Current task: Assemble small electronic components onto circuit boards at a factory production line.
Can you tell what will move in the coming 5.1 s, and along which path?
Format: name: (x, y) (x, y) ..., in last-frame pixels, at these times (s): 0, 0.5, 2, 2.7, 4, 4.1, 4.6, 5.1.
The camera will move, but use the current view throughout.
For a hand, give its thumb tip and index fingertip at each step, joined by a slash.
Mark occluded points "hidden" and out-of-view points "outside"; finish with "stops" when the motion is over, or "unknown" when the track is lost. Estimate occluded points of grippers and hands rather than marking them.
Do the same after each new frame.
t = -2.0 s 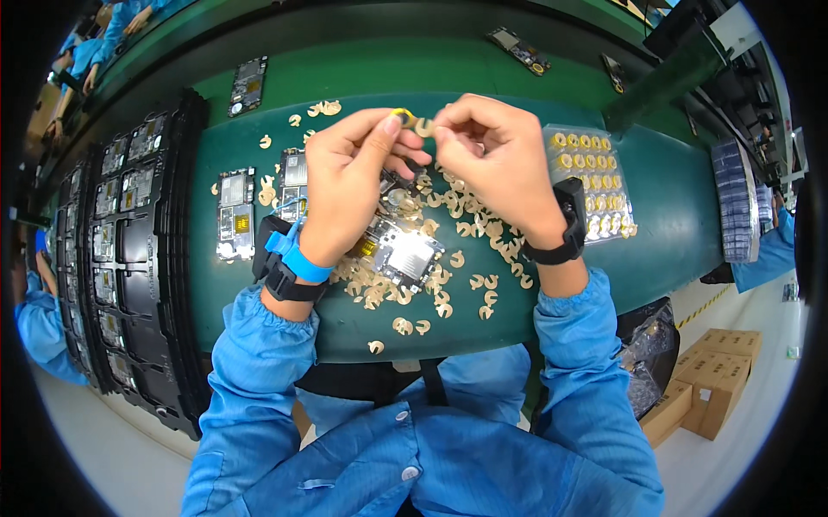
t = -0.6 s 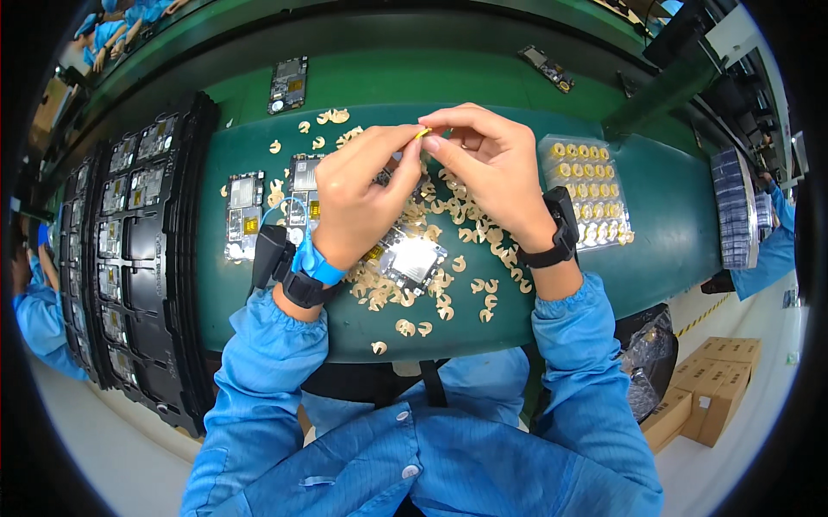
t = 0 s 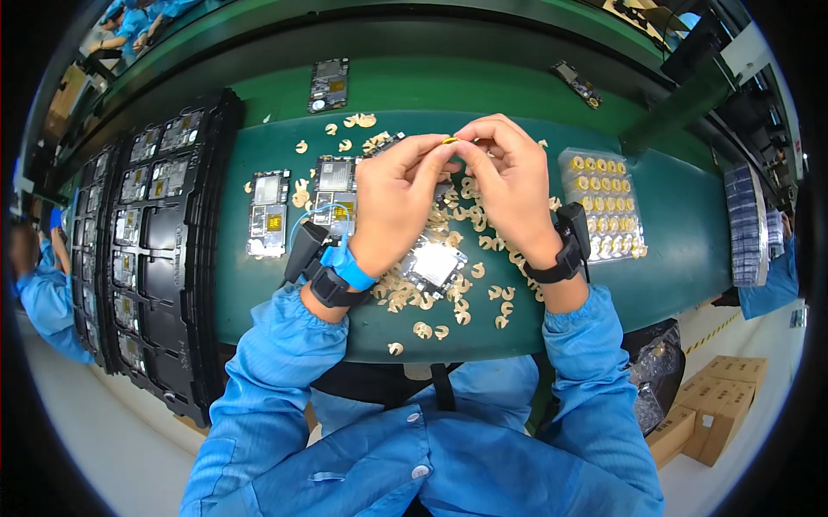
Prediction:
black circuit board with metal shields: (329, 84) (344, 78) (475, 138) (465, 146) (464, 150) (463, 150) (461, 145) (454, 138)
left hand: (444, 149)/(447, 135) (346, 97)/(322, 98) (435, 140)/(446, 124) (428, 134)/(442, 122) (438, 143)/(446, 126) (438, 144)/(445, 126) (435, 140)/(441, 120) (420, 135)/(431, 117)

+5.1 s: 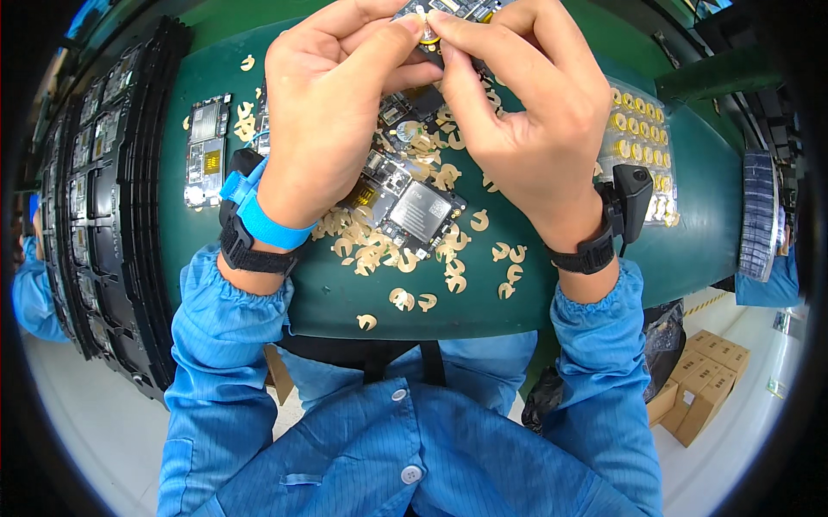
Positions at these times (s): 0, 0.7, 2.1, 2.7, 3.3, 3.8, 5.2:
black circuit board with metal shields: (459, 13) outside outside stops
black circuit board with metal shields: (404, 202) (404, 202) (404, 202) (404, 202) (404, 202) (404, 202) (533, 96)
small yellow ring: (427, 30) (391, 35) hidden hidden hidden hidden hidden
small yellow ring: hidden hidden (433, 38) (425, 38) (449, 31) (437, 47) hidden
left hand: (403, 24)/(421, 4) (375, 30)/(382, 15) (423, 57)/(437, 41) (423, 45)/(446, 45) (424, 45)/(434, 60) (425, 50)/(435, 64) (467, 94)/(484, 88)
right hand: (468, 45)/(463, 17) (433, 28)/(441, 51) (462, 48)/(456, 37) (442, 55)/(445, 52) (475, 43)/(468, 29) (457, 55)/(456, 42) unknown

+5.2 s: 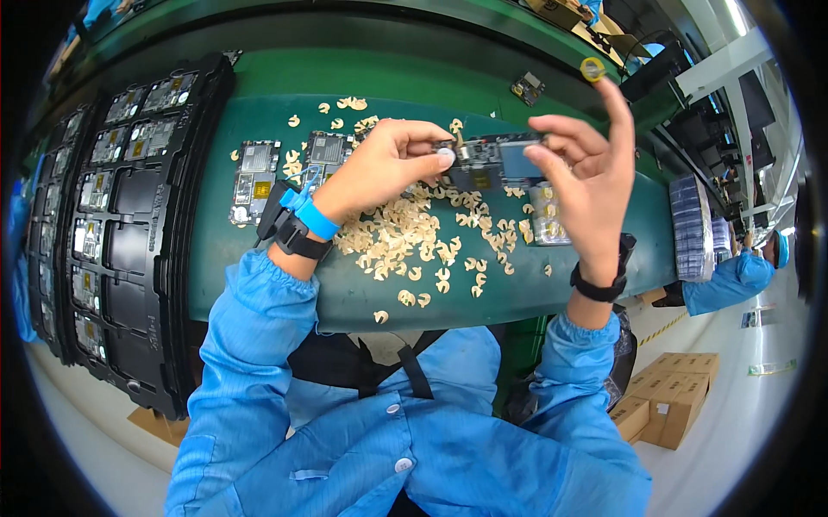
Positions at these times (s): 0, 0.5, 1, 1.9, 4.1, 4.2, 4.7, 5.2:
black circuit board with metal shields: (492, 160) (517, 158) (497, 128) (466, 111) (466, 108) (466, 107) (463, 107) (457, 106)
small yellow ring: (591, 69) (554, 28) (507, 65) (438, 129) (440, 122) (440, 121) (435, 120) (431, 119)
left hand: (454, 161)/(461, 158) (401, 123)/(408, 85) (446, 150)/(459, 155) (426, 122)/(444, 119) (429, 120)/(443, 111) (430, 119)/(444, 110) (424, 115)/(437, 110) (421, 115)/(434, 109)
right hand: (540, 149)/(594, 81) (540, 128)/(558, 39) (533, 91)/(568, 34) (452, 132)/(453, 134) (450, 130)/(450, 122) (450, 130)/(451, 121) (448, 128)/(452, 122) (450, 138)/(443, 124)

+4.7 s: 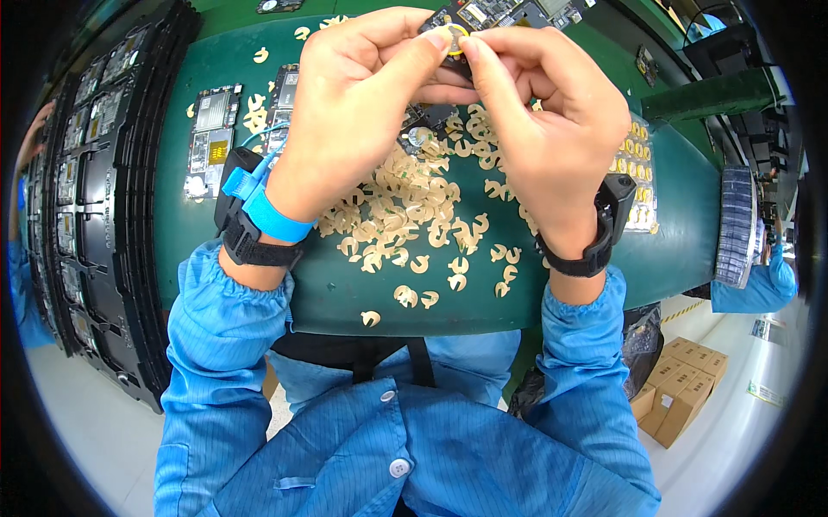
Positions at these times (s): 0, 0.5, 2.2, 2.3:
black circuit board with metal shields: (502, 19) (492, 18) (575, 6) (575, 6)
left hand: (435, 32)/(459, 26) (431, 31)/(455, 26) (408, 44)/(418, 46) (415, 48)/(426, 50)
right hand: (477, 54)/(484, 44) (479, 71)/(467, 46) (665, 231)/(664, 219) (666, 228)/(664, 215)

